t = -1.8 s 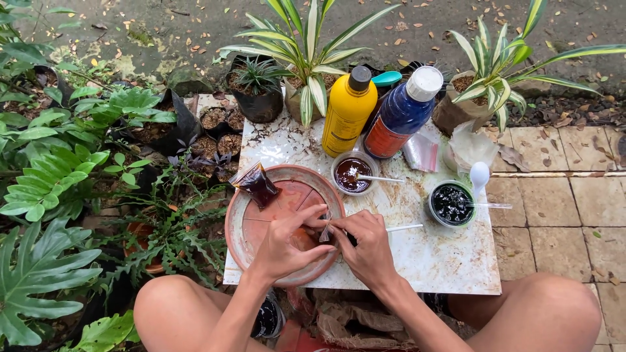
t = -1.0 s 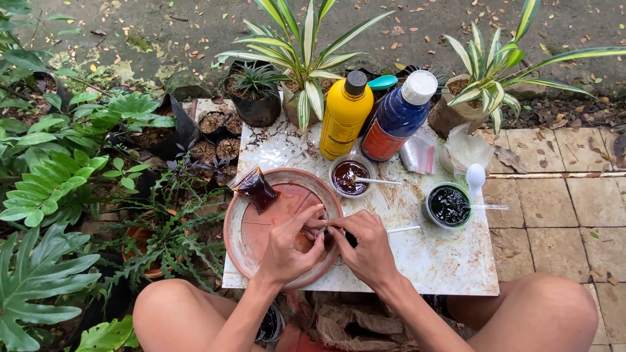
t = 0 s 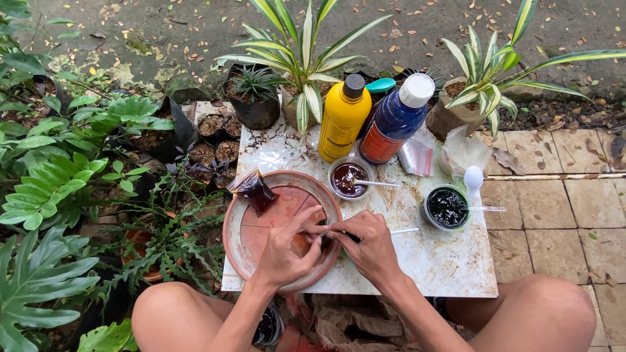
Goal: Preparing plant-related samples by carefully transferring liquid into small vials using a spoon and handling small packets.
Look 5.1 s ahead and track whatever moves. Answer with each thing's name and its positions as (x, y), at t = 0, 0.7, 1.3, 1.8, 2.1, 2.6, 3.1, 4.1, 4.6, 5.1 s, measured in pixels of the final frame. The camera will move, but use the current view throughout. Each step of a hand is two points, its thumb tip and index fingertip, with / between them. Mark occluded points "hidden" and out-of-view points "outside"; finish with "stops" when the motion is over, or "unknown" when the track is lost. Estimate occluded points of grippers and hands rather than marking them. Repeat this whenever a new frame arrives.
white plastic spoon with green-stained bowl: (395, 232) (395, 232) (395, 232) (395, 232) (395, 232) (395, 232) (395, 232) (395, 232) (395, 232) (379, 231)
left hand: (318, 240)/(321, 207) (319, 242)/(322, 208) (323, 245)/(326, 217) (323, 250)/(329, 217) (323, 252)/(328, 219) (323, 246)/(320, 228) (315, 244)/(316, 238) (311, 239)/(315, 236) (310, 247)/(316, 240) (312, 247)/(317, 241)
right hand: (331, 229)/(328, 232) (329, 231)/(327, 230) (329, 233)/(327, 232) (330, 240)/(327, 233) (330, 242)/(329, 237) (333, 242)/(333, 237) (332, 241)/(334, 236) (412, 230)/(413, 219) (391, 229)/(400, 213) (393, 231)/(395, 217)

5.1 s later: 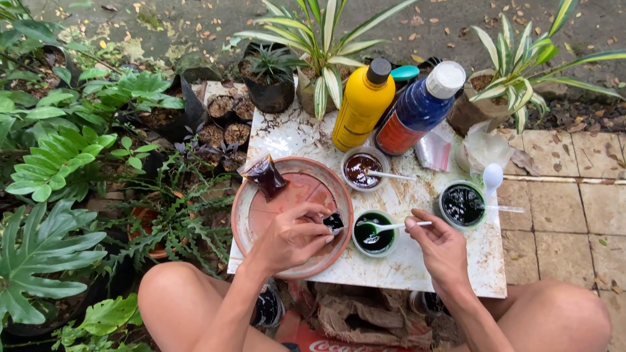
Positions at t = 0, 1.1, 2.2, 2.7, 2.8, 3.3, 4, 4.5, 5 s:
white plastic spoon with green-stained bowl: (395, 226) (404, 221) (412, 221) (406, 223) (405, 225) (404, 225) (411, 222) (404, 215) (361, 221)
right hand: (408, 226)/(411, 212) (410, 219)/(409, 216) (416, 226)/(418, 216) (413, 225)/(411, 221) (411, 225)/(409, 221) (409, 226)/(408, 223) (421, 224)/(419, 218) (416, 217)/(412, 211) (367, 229)/(366, 219)

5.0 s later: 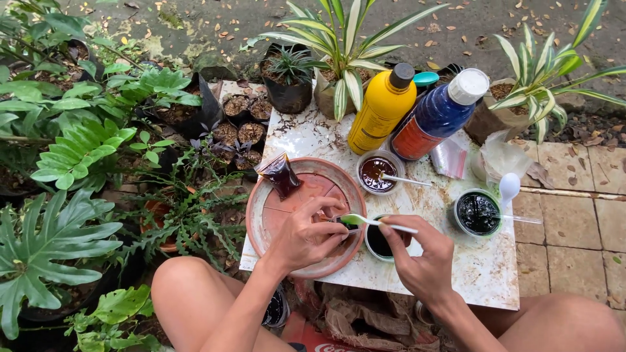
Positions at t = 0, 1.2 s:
white plastic spoon with green-stained bowl: (379, 224) (413, 228)
right hand: (382, 232)/(381, 222) (421, 230)/(418, 226)

